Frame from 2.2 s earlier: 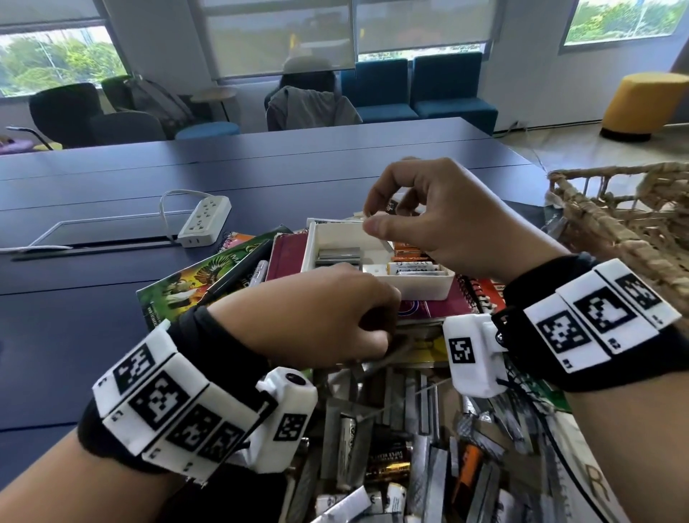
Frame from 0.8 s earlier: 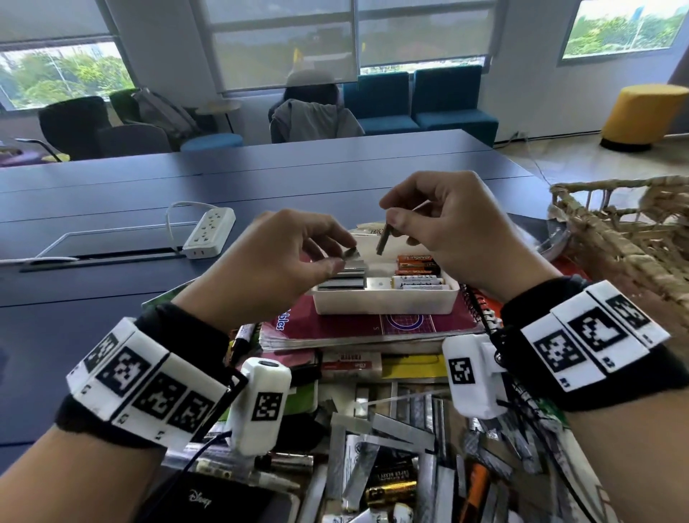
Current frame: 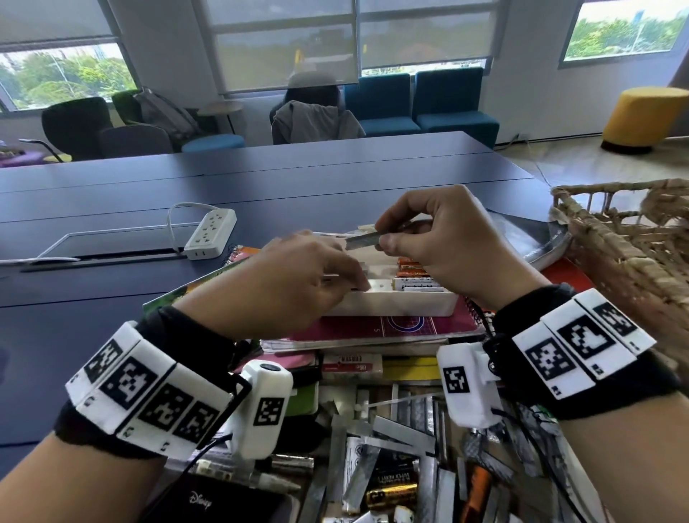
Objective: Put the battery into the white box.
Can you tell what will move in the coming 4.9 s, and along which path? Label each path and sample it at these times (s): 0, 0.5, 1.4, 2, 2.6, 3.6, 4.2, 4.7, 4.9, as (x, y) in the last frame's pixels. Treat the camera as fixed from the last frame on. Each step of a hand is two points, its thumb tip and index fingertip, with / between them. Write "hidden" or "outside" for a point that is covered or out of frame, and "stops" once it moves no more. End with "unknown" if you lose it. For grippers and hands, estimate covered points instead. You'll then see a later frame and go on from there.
silver staple strip: (363, 240) (357, 248) (341, 275) (342, 276) (342, 276) hidden hidden hidden hidden
silver staple strip: hidden hidden hidden hidden hidden (336, 446) (402, 312) (427, 266) (427, 268)
silver staple strip: (403, 434) (403, 434) (403, 434) (403, 434) (403, 434) (403, 434) (403, 434) (440, 429) (444, 432)
left hand: (354, 280)/(376, 287) (344, 280)/(357, 297) (359, 284)/(351, 257) (359, 284)/(352, 257) (358, 285)/(352, 261) (347, 248)/(345, 251) (371, 266)/(367, 275) (412, 410)/(432, 397) (408, 410)/(417, 404)
right hand: (379, 243)/(380, 232) (373, 248)/(373, 242) (376, 274)/(356, 286) (387, 268)/(356, 270) (379, 256)/(363, 263) (333, 436)/(337, 422) (382, 311)/(394, 305) (410, 255)/(424, 259) (411, 256)/(422, 259)

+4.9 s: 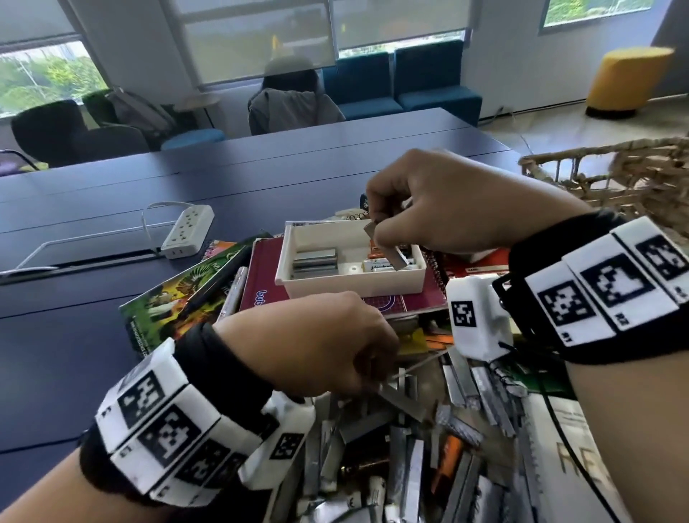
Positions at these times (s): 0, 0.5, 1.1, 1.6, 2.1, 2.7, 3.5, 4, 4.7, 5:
silver staple strip: (388, 247) (386, 174) (357, 191) (350, 204) (351, 215) (352, 224) (352, 226) (350, 229) (316, 244) (310, 256)
silver staple strip: (403, 402) (401, 307) (352, 218) (346, 232) (326, 244) (317, 265) (321, 270) (319, 272) hidden hidden
left hand: (379, 386)/(388, 379) (372, 307)/(369, 306) (336, 229)/(333, 229) (327, 242)/(328, 238) (305, 246)/(307, 251) (303, 265)/(302, 266) (305, 269)/(301, 273) (306, 271)/(299, 276) (302, 268)/(303, 275) (297, 261)/(303, 258)
right hand: (372, 236)/(382, 239) (383, 164)/(396, 167) (357, 187)/(369, 191) (351, 199)/(363, 204) (351, 205)/(365, 208) (354, 213)/(366, 217) (353, 215)/(365, 220) (351, 221)/(360, 220) (327, 240)/(326, 229) (328, 254)/(324, 251)

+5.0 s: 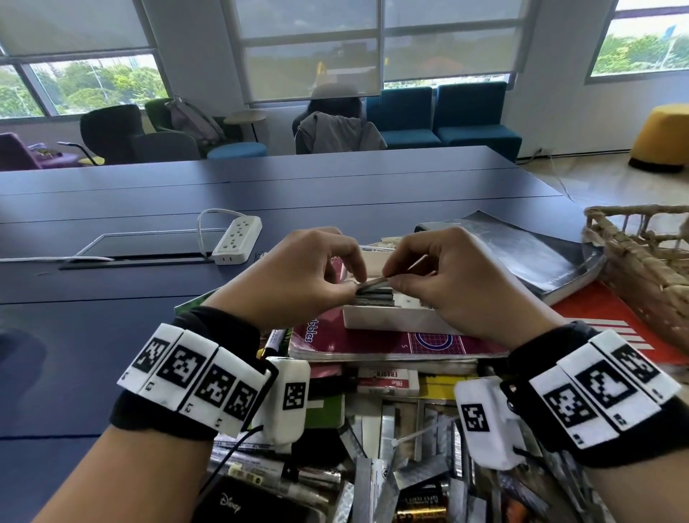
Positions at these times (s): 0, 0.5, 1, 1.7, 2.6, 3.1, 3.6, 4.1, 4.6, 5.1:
silver staple strip: hidden hidden hidden hidden (372, 487) (360, 463) (416, 290) (425, 276) (412, 264) (405, 243)
left hand: (359, 287)/(366, 285) (360, 290)/(371, 296) (361, 288)/(374, 295) (371, 278)/(382, 283) (363, 268)/(376, 277) (367, 276)/(381, 288) (411, 313)/(405, 321) (445, 456)/(437, 440) (441, 385)/(429, 378) (382, 256)/(376, 253)
right hand: (389, 283)/(387, 281) (411, 284)/(380, 293) (412, 285)/(381, 289) (385, 380)/(386, 374) (374, 471)/(373, 469) (368, 461)/(374, 450) (422, 293)/(427, 296) (432, 280)/(436, 283) (420, 271)/(425, 271) (413, 251)/(418, 254)

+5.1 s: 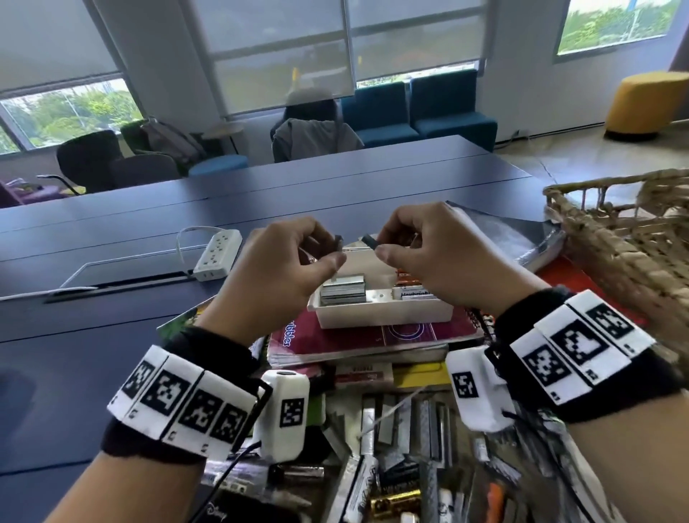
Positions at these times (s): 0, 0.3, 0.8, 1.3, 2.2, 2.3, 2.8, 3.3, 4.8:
silver staple strip: (369, 242) (364, 249) (362, 254) (351, 259) (348, 285) (348, 285) hidden hidden hidden
silver staple strip: (338, 243) (353, 282) (350, 282) (350, 282) hidden hidden hidden hidden hidden
left hand: (347, 256)/(341, 254) (351, 291)/(350, 286) (345, 281)/(348, 279) (328, 283)/(337, 248) (334, 280)/(339, 248) (334, 282)/(338, 249) (343, 283)/(350, 247) (333, 264)/(339, 250) (443, 501)/(433, 468)
right hand: (377, 248)/(382, 250) (370, 254)/(376, 258) (368, 258)/(372, 262) (366, 264)/(351, 258) (379, 277)/(350, 281) (377, 276)/(351, 280) (362, 293)/(357, 297) (347, 466)/(331, 447) (428, 282)/(432, 276)

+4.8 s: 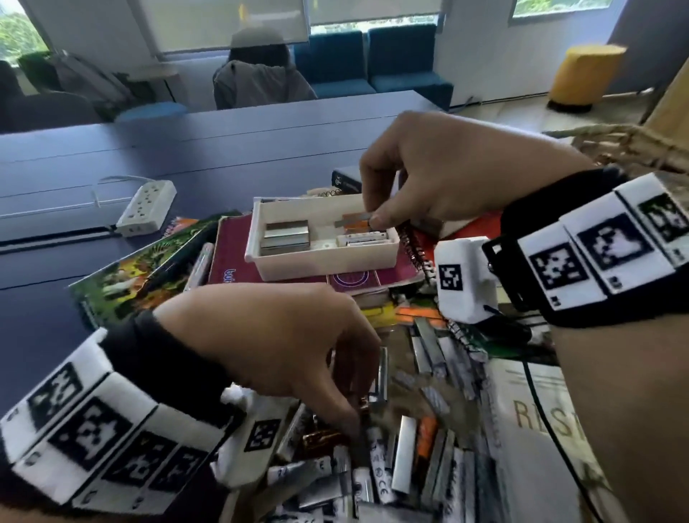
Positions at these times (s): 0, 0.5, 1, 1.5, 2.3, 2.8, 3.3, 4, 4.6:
silver staple strip: (356, 218) (340, 211) (330, 173) (316, 202) (301, 213) (285, 231) hidden hidden hidden
silver staple strip: hidden (360, 360) (292, 213) (289, 228) (289, 228) (289, 228) (289, 228) (289, 228) hidden
left hand: (374, 428)/(367, 401) (359, 341)/(348, 335) (277, 202)/(269, 209) (272, 207)/(275, 204) (285, 224)/(283, 197) (304, 246)/(282, 193) (305, 245)/(284, 199) (304, 245)/(294, 191) (284, 209)/(274, 211)
right hand: (368, 224)/(371, 217) (354, 218)/(360, 212) (343, 193)/(343, 171) (329, 217)/(327, 203) (325, 208)/(314, 211) (322, 212)/(304, 213) (315, 228)/(295, 227) (305, 254)/(315, 256) (310, 343)/(300, 351)

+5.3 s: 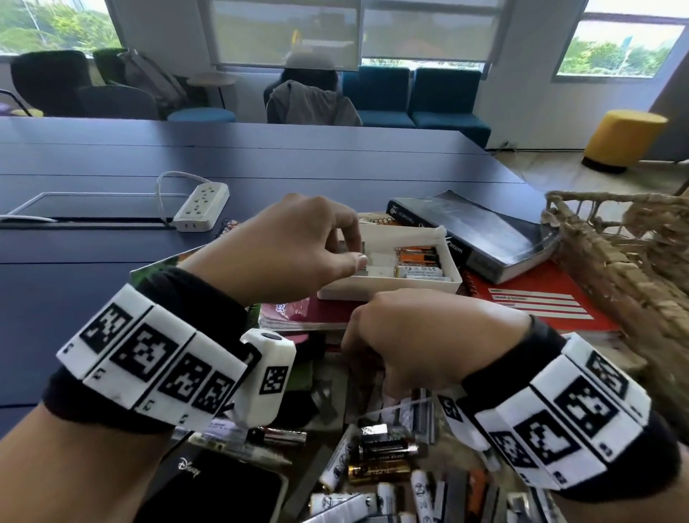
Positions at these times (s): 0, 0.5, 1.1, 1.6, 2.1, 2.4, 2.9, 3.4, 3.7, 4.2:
silver staple strip: hidden hidden hidden (372, 347) (388, 300) (384, 296) (349, 232) (369, 244) (366, 224) (373, 214)
left hand: (373, 260)/(362, 260) (372, 262)/(362, 261) (369, 259)/(361, 260) (377, 261)/(366, 268) (396, 305)/(386, 308) (388, 292)/(371, 298) (338, 229)/(333, 235) (365, 237)/(353, 249) (370, 230)/(358, 232) (352, 216)/(359, 216)
right hand: (374, 394)/(339, 371) (380, 390)/(347, 375) (380, 396)/(378, 378) (371, 354)/(391, 341) (385, 304)/(408, 306) (387, 301)/(401, 302) (390, 265)/(399, 263) (368, 255)/(380, 246) (372, 242)/(384, 240) (393, 218)/(394, 227)

